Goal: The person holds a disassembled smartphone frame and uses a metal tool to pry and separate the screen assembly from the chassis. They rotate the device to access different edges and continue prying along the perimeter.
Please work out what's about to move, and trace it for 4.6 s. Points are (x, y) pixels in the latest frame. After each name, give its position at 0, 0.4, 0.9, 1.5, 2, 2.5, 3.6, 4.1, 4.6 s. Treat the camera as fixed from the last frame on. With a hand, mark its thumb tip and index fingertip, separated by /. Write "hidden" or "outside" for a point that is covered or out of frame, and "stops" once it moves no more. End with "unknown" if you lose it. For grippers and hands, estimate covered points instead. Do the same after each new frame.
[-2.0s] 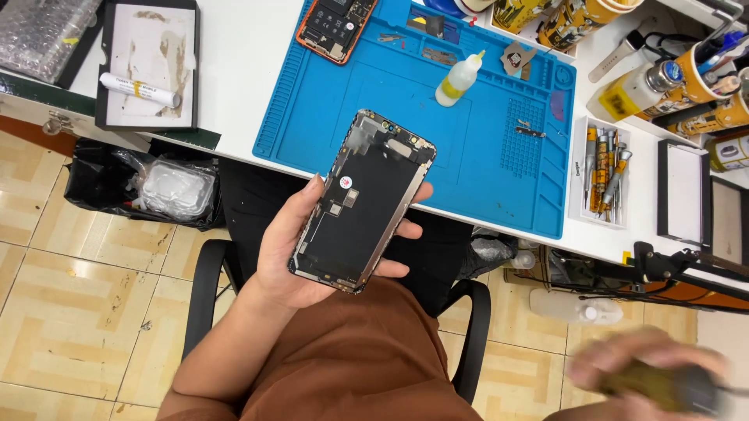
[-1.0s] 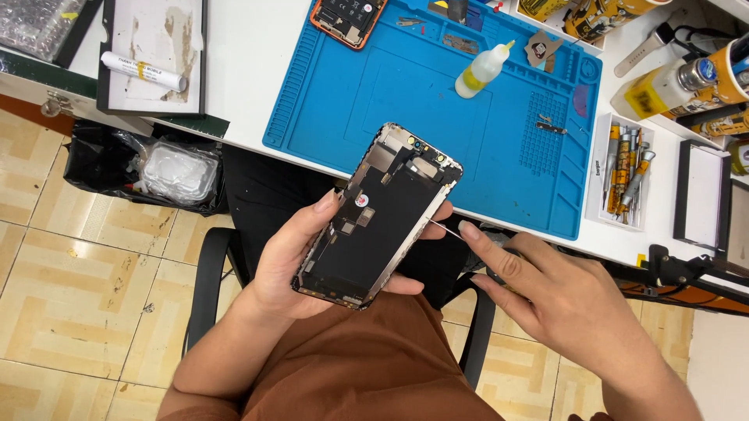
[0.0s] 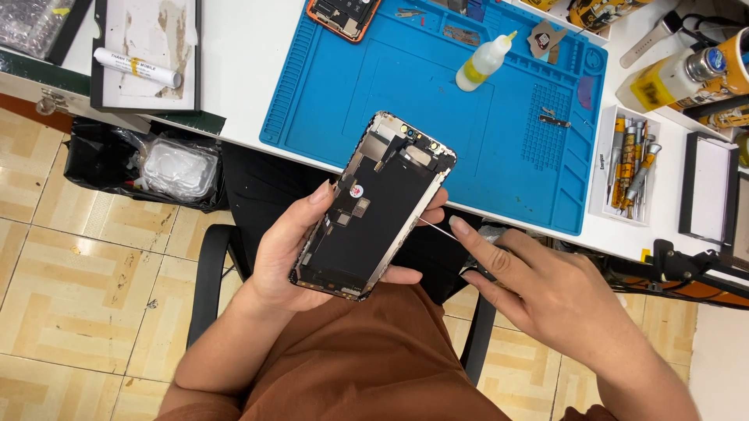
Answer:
black smartphone screen assembly: (372, 207) (374, 201) (375, 198) (374, 194) (376, 193) (376, 189) (374, 179) stops
black and yellow tool with thin metal rod: (485, 267) (484, 269) (483, 267) (473, 274) (472, 278) (469, 279) (462, 286) (452, 290) (460, 285)
left hand: (330, 187)/(416, 172) (330, 178)/(416, 168) (333, 175)/(417, 164) (334, 173)/(412, 159) (333, 169)/(414, 156) (334, 169)/(413, 153) (329, 155)/(412, 143) stops
right hand: (474, 276)/(460, 224) (469, 275)/(461, 221) (467, 274)/(454, 228) (454, 282)/(442, 234) (453, 283)/(441, 238) (448, 287)/(437, 237) (440, 290)/(432, 246) (434, 296)/(424, 252) (443, 292)/(430, 249)

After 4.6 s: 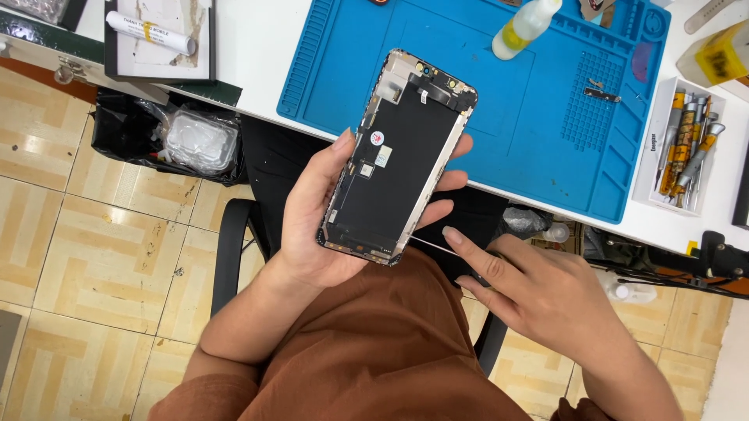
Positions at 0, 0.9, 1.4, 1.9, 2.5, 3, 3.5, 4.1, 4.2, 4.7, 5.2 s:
black smartphone screen assembly: (397, 158) (389, 153) (392, 155) (396, 152) (393, 147) (392, 144) (383, 142) (354, 139) (347, 137) (333, 143) (316, 151)
black and yellow tool with thin metal rod: (486, 276) (486, 278) (478, 274) (475, 276) (470, 282) (459, 286) (451, 294) (449, 299) (448, 298) (439, 294) (403, 315)
left hand: (346, 135)/(436, 121) (338, 131)/(427, 113) (343, 135)/(434, 119) (349, 131)/(439, 115) (340, 128)/(426, 107) (335, 129)/(421, 101) (323, 134)/(409, 94) (297, 135)/(386, 83) (292, 139)/(379, 82) (277, 161)/(367, 94) (267, 183)/(356, 104)
right hand: (466, 281)/(454, 236) (466, 281)/(458, 237) (462, 280)/(449, 233) (459, 281)/(445, 236) (453, 289)/(440, 241) (443, 292)/(432, 244) (428, 295)/(424, 248) (428, 301)/(427, 255) (428, 300)/(430, 251) (415, 294)/(422, 246) (382, 320)/(381, 269)

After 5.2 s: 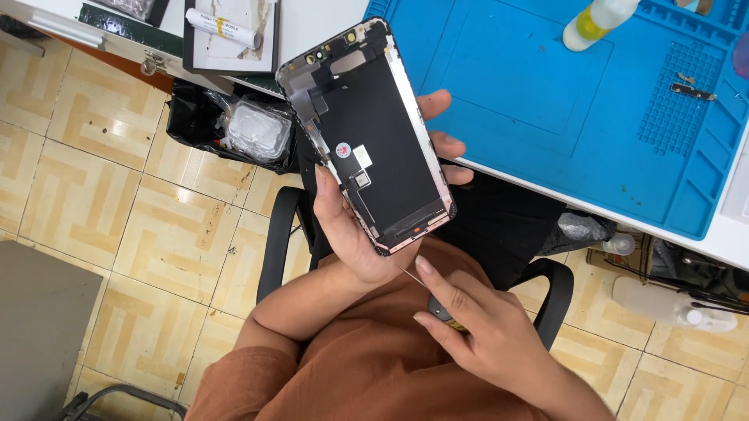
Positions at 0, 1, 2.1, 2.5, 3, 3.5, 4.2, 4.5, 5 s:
black smartphone screen assembly: (369, 140) (332, 158) (325, 172) (327, 174) (325, 175) (336, 169) (338, 171) (344, 170) (351, 174)
black and yellow tool with thin metal rod: (444, 312) (425, 316) (421, 313) (418, 312) (417, 312) (422, 309) stops
left hand: (320, 170)/(412, 94) (261, 224)/(348, 101) (267, 229)/(320, 103) (270, 230)/(331, 111) (269, 233)/(315, 108) (285, 227)/(354, 123) (292, 224)/(345, 124) (299, 220)/(334, 116) (308, 228)/(309, 120)
right hand: (421, 315)/(424, 263) (404, 320)/(407, 269) (399, 320)/(399, 266) (396, 319)/(396, 266) (395, 321)/(395, 266) (399, 315)/(401, 261) (400, 310)/(404, 257) stops

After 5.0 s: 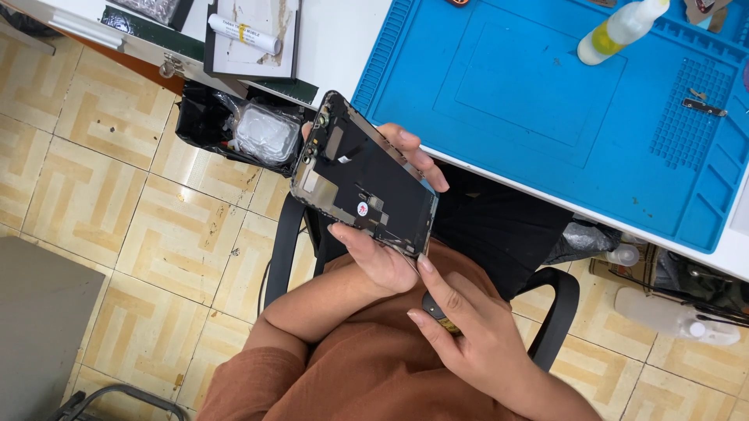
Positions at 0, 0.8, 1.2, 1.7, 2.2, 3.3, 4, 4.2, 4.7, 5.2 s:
black smartphone screen assembly: (366, 179) (372, 180) (375, 179) (454, 149) (510, 141) (511, 123) stops
black and yellow tool with thin metal rod: (438, 310) (439, 308) (438, 307) (543, 248) (663, 182) (511, 316) (502, 344) (505, 346) (511, 335) (503, 344)
left hand: (333, 232)/(334, 126) (341, 231)/(348, 126) (346, 228)/(370, 124) (443, 129)/(520, 103) (521, 183)/(519, 162) (443, 288)/(442, 287) (421, 295)/(424, 310) (416, 298)/(422, 312) (307, 192)/(297, 192) (434, 317)/(441, 321)
right hand: (416, 313)/(423, 262) (415, 311)/(425, 259) (414, 310)/(426, 259) (512, 227)/(539, 215) (631, 159)/(654, 136) (495, 328)/(470, 311) (486, 353)/(459, 322) (488, 356)/(458, 327) (490, 343)/(461, 303) (483, 352)/(450, 317)

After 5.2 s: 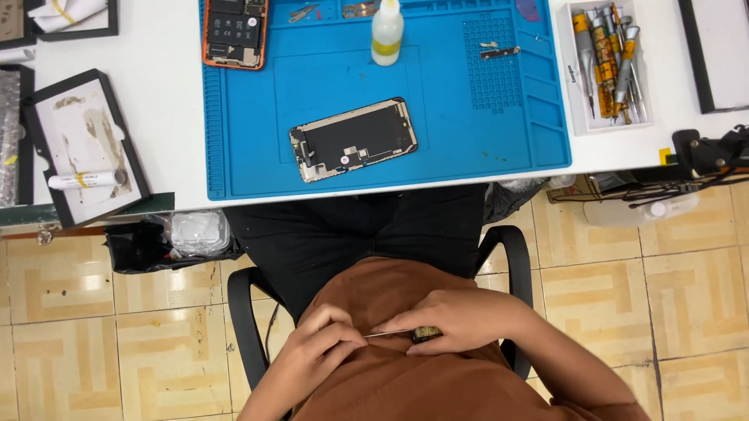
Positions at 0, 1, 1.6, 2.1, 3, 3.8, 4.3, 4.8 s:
black and yellow tool with thin metal rod: (426, 334) (411, 336) (416, 341) (412, 336) (423, 334) (426, 317) (458, 258) (440, 142)
left hand: (358, 342)/(365, 342) (344, 375)/(350, 371) (344, 378)/(351, 374) (344, 382)/(354, 380) (350, 354)/(360, 337) (282, 236)/(254, 190) (316, 183)/(289, 127) (306, 184)/(302, 106)
right hand: (410, 351)/(372, 334) (407, 361)/(367, 351) (410, 363)/(366, 351) (410, 361)/(366, 353) (409, 347)/(366, 327) (407, 340)/(372, 302) (431, 277)/(423, 249) (400, 146)/(417, 127)

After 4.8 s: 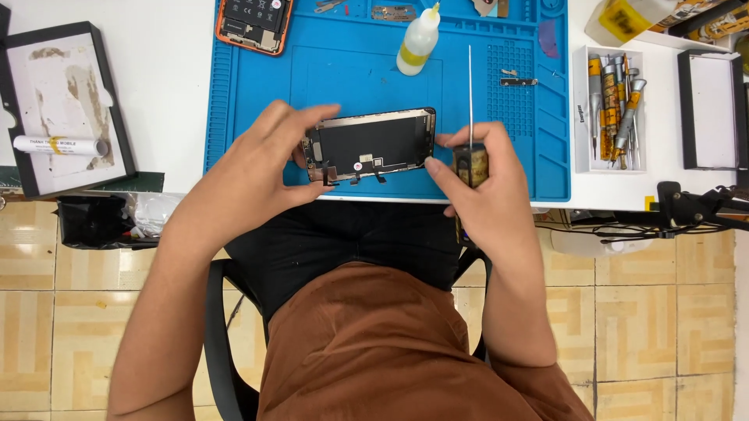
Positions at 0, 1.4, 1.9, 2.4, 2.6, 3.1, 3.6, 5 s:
black smartphone screen assembly: (369, 144) (228, 237) (228, 243) (232, 237) (233, 235) (238, 231) (234, 230) (250, 245)
black and yellow tool with thin metal rod: (472, 167) (372, 363) (378, 350) (379, 343) (378, 341) (381, 341) (378, 340) (366, 339)
left hand: (324, 188)/(336, 108) (45, 298)/(92, 138) (44, 288)/(117, 130) (56, 273)/(133, 127) (57, 270)/(133, 125) (68, 244)/(145, 120) (65, 249)/(137, 120) (101, 292)/(133, 176)
right hand: (429, 165)/(449, 149) (353, 377)/(332, 319) (357, 361)/(338, 304) (358, 353)/(340, 295) (357, 351)/(339, 294) (360, 349)/(341, 295) (357, 346)/(340, 292) (346, 345)/(326, 293)

